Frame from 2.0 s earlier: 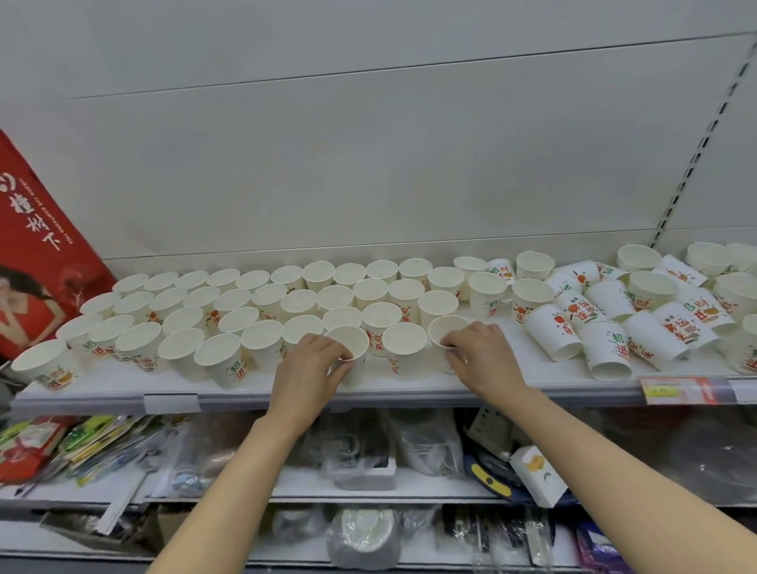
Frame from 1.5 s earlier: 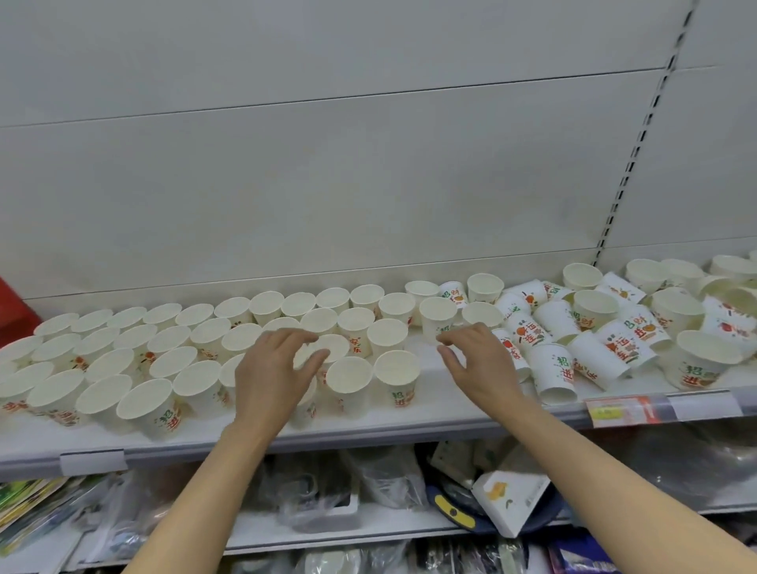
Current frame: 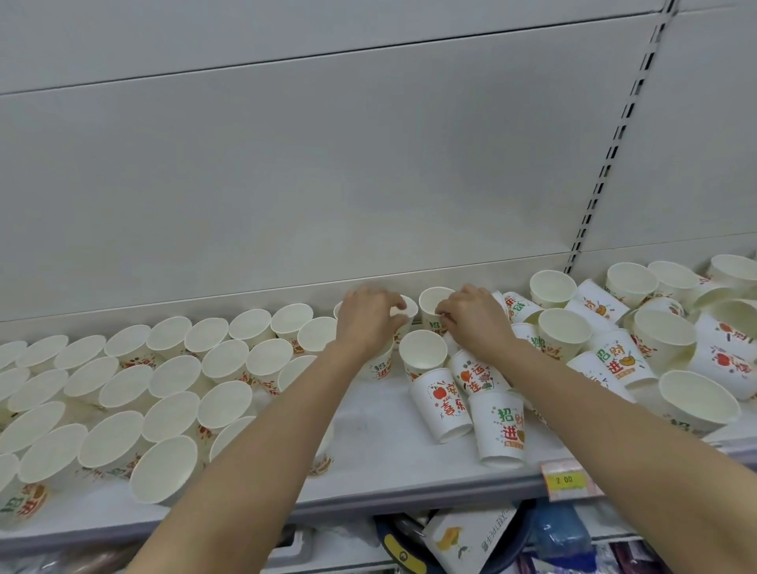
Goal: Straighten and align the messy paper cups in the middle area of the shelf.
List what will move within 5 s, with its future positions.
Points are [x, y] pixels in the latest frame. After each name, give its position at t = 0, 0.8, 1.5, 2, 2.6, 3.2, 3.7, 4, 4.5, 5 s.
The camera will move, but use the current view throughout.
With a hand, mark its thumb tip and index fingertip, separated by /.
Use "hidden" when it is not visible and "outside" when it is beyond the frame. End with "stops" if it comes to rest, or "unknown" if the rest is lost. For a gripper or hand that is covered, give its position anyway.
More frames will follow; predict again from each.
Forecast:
printed white paper cup: [441, 405] [449, 413] [359, 386] [350, 372] stops
printed white paper cup: [498, 426] [503, 432] [482, 432] [396, 423] [371, 428] [366, 424] [362, 421] stops
printed white paper cup: [423, 354] [423, 354] [423, 354] [423, 354] [405, 392] [408, 386] stops
printed white paper cup: [475, 373] [475, 373] [475, 373] [475, 373] [475, 373] [475, 373] [464, 365] [480, 372] [478, 415] [426, 432]
printed white paper cup: [465, 333] [465, 333] [465, 333] [465, 333] [465, 333] [473, 334] [448, 344] [452, 347] [443, 351] [443, 351]
printed white paper cup: [597, 376] [597, 376] [597, 376] [597, 376] [597, 376] [597, 376] [597, 376] [597, 376] [597, 376] [541, 413]
left hand: [406, 310]/[403, 304] [457, 392]/[422, 372] [352, 389]/[352, 385] [387, 425]/[385, 418] [363, 431]/[366, 412] [459, 328]/[464, 314] [467, 330]/[463, 323] [452, 339]/[449, 338] [487, 383]/[476, 384] [427, 442]/[420, 438]
right hand: [444, 312]/[441, 310] [493, 402]/[498, 377] [473, 421]/[476, 422] [417, 400]/[418, 395] [417, 405]/[417, 405] [497, 372]/[502, 357] [468, 398]/[483, 347] [482, 389]/[494, 338] [462, 428]/[493, 372] [533, 428]/[544, 372]

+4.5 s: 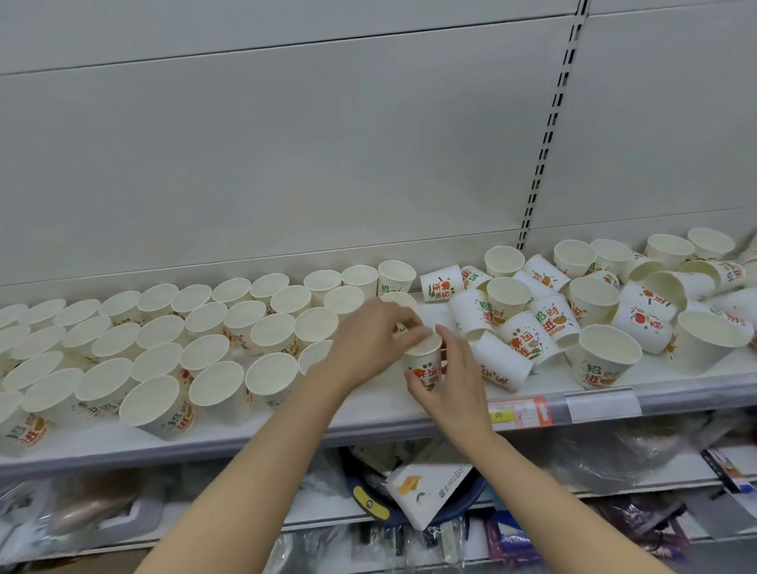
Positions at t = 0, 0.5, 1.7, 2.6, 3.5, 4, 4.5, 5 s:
printed white paper cup: [422, 359] [377, 377] hidden [378, 368] stops
printed white paper cup: [500, 361] [483, 365] [443, 354] stops
printed white paper cup: [471, 312] [471, 312] [471, 312] [479, 318] [519, 346] [519, 346] [519, 360] [485, 320]
left hand: [428, 328]/[420, 332] [377, 380]/[372, 377] [442, 283]/[451, 269] [447, 280]/[448, 265] [493, 273]/[483, 267] [460, 257]/[462, 252] [518, 334]/[499, 334] [474, 321]/[473, 322]
right hand: [408, 369]/[437, 324] [475, 375]/[485, 327] [501, 310]/[500, 286] [463, 303]/[464, 294] [512, 272]/[503, 269] [510, 269]/[504, 268] [508, 306]/[503, 300] [509, 314]/[509, 304]

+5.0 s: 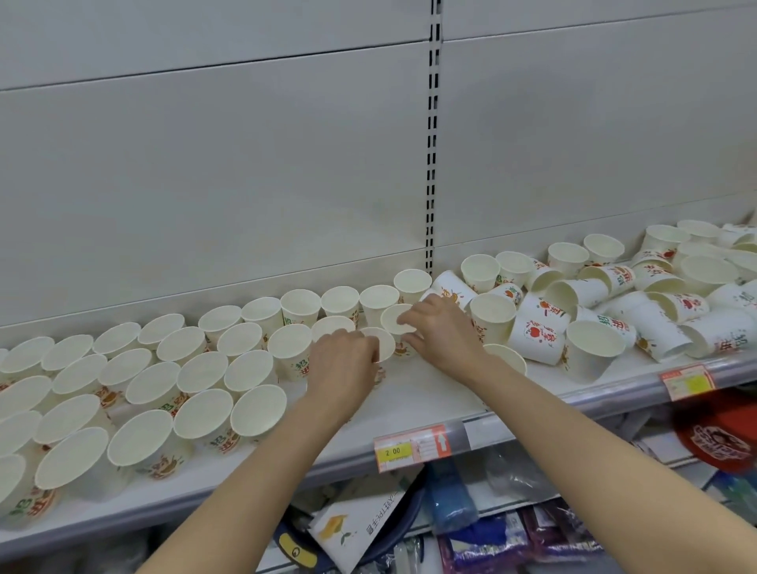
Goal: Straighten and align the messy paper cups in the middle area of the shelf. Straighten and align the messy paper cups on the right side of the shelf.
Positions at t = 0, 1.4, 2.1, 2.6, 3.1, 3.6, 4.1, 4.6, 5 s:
printed white paper cup: [506, 362] [597, 355] [505, 352] stops
printed white paper cup: hidden [451, 340] [439, 373] [440, 358] stops
printed white paper cup: hidden [449, 308] [449, 308] [450, 318] [435, 313] [431, 313] [437, 313] [433, 314] [429, 314]
printed white paper cup: hidden [557, 332] [557, 332] [557, 332] [557, 332] [557, 332] [557, 332] [557, 332] [568, 350]
left hand: [370, 352]/[371, 352] [462, 333]/[457, 302] [464, 347]/[446, 348] [455, 298]/[424, 284] [438, 309]/[432, 309] [435, 313]/[429, 313] [443, 310]/[435, 306] [499, 300]/[485, 301] [568, 331]/[521, 317]
right hand: [410, 339]/[409, 329] [567, 366]/[571, 370] [493, 367]/[497, 371] [499, 318]/[498, 319] [462, 275]/[461, 268] [446, 289]/[444, 277] [455, 290]/[455, 285] [528, 298]/[530, 301] [612, 330]/[612, 319]

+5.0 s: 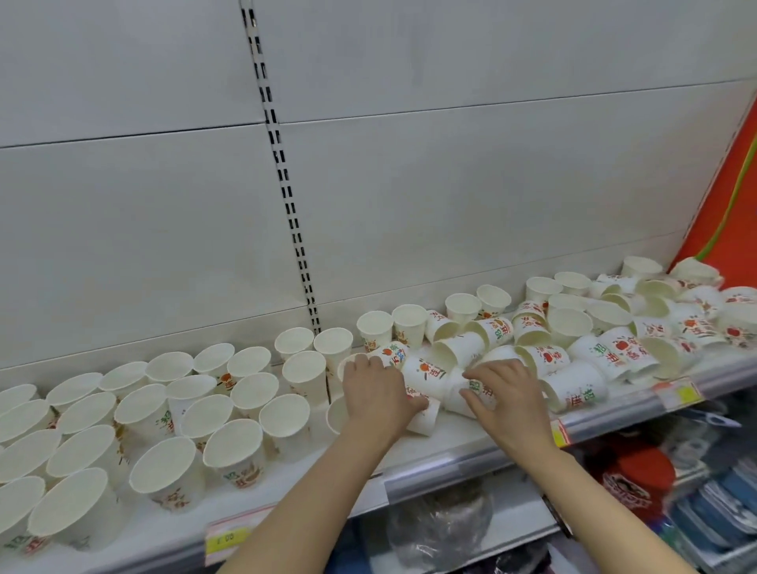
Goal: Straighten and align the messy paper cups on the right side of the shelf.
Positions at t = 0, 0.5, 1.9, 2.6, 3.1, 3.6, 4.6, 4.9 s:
printed white paper cup: [338, 415] [338, 415] [305, 436] [278, 416] [278, 416] [278, 416] hidden hidden
printed white paper cup: [420, 412] [398, 389] [373, 412] [373, 412] [373, 412] [373, 412] hidden hidden
printed white paper cup: [467, 394] [475, 396] [426, 415] [420, 410] stops
printed white paper cup: [426, 374] [426, 374] [426, 374] [425, 373] [430, 361] [435, 365] [452, 357] [452, 357]
left hand: [426, 390]/[387, 376] [402, 399]/[390, 389] [327, 463]/[324, 458] [383, 331]/[370, 324] [391, 362]/[366, 334] [378, 342]/[356, 333] [419, 319]/[421, 322] [441, 311]/[436, 305]
right hand: [464, 389]/[468, 376] [464, 410]/[458, 351] [413, 443]/[433, 377] [419, 367]/[402, 340] [434, 380]/[441, 375] [438, 385]/[442, 382] [484, 340]/[480, 341] [498, 317]/[497, 315]

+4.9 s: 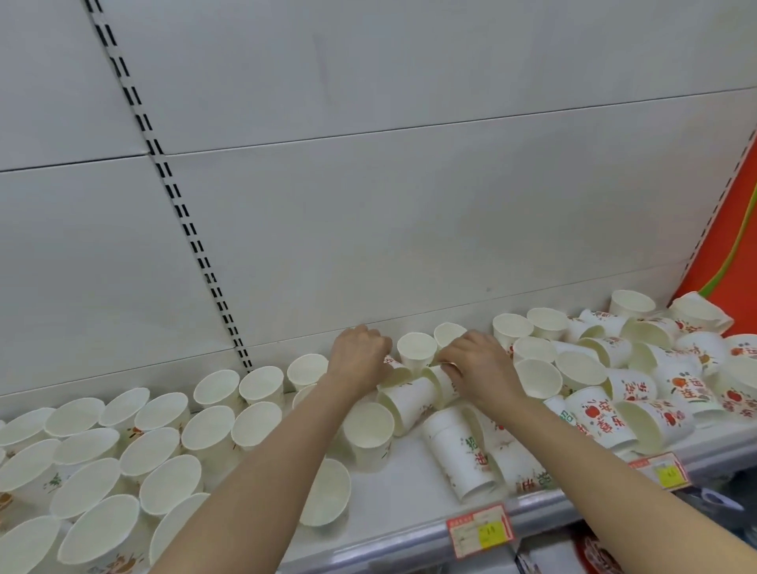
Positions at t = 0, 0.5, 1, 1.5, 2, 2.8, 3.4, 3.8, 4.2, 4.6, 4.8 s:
printed white paper cup: [408, 402] [408, 402] [413, 404] [387, 375] [386, 460] [394, 473] [394, 473] [394, 473] hidden hidden hidden
printed white paper cup: [441, 383] [441, 383] [427, 377] [412, 370] [402, 402] [406, 404] [410, 404] [410, 404] hidden hidden hidden
printed white paper cup: [446, 431] [446, 431] [446, 431] [446, 431] [444, 424] [440, 413] [423, 452] [418, 467] [429, 467] stops
printed white paper cup: [464, 459] [464, 459] [464, 459] [464, 459] [464, 459] [457, 449] [459, 433] [466, 435] [474, 432] stops
printed white paper cup: hidden hidden hidden hidden [455, 381] [455, 381] [455, 381] [455, 381] [458, 380] [437, 386] [428, 393]
left hand: [385, 357]/[382, 349] [375, 346]/[368, 337] [408, 396]/[390, 397] [367, 376]/[365, 390] [396, 489]/[383, 489] [422, 403]/[439, 396] [426, 485]/[419, 493] [423, 523]/[421, 519] [419, 385]/[434, 370] [406, 381]/[421, 377] [431, 352]/[445, 349]
right hand: [447, 368]/[445, 366] [450, 357]/[443, 348] [412, 414]/[396, 375] [405, 391]/[408, 343] [394, 413]/[402, 357] [445, 466]/[466, 413] [451, 456]/[465, 410] [453, 457]/[470, 406] [498, 368]/[494, 353] [499, 345]/[495, 348] [489, 347]/[492, 348]

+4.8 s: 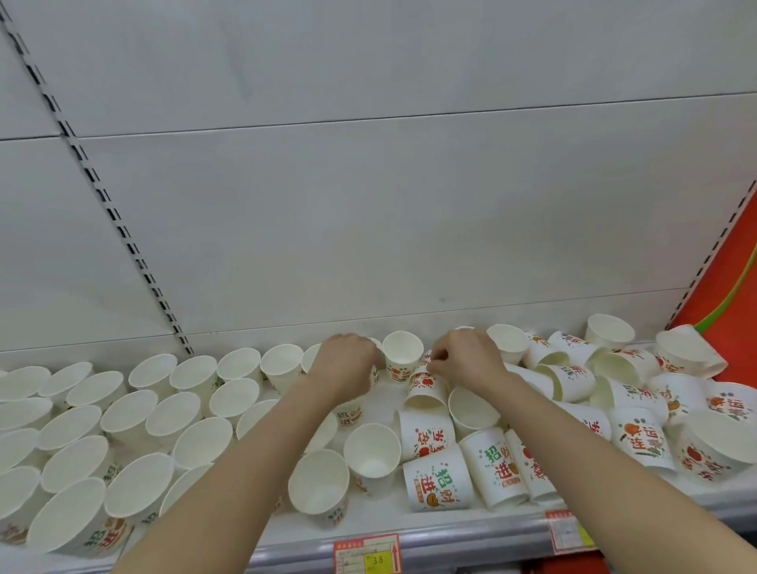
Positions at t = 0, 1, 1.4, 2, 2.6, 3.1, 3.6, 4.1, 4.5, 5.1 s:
printed white paper cup: [426, 389] [395, 368] [399, 381] [409, 406] stops
printed white paper cup: [431, 362] [436, 366] [440, 369] [444, 376] stops
printed white paper cup: [438, 479] [438, 479] [438, 479] [438, 479] [445, 499] [432, 497] [417, 495] [422, 491] [423, 490] hidden
printed white paper cup: [472, 409] [472, 409] [472, 409] [472, 409] [472, 409] [409, 418] [401, 419] [393, 420] [399, 429] [399, 429]
left hand: [365, 362]/[385, 360] [377, 344]/[380, 344] [375, 353]/[380, 352] [413, 412]/[404, 404] [443, 476]/[453, 465] [438, 510]/[433, 505] [421, 507]/[418, 504] [420, 505]/[419, 495] [429, 501]/[423, 482] [498, 451]/[477, 442]
right hand: [432, 363]/[437, 364] [458, 350]/[447, 346] [471, 355]/[459, 354] [478, 425]/[479, 419] [494, 465]/[492, 462] [418, 426]/[382, 397] [416, 430]/[423, 421] [422, 432]/[414, 436] [453, 418]/[439, 409] [543, 502]/[539, 485]

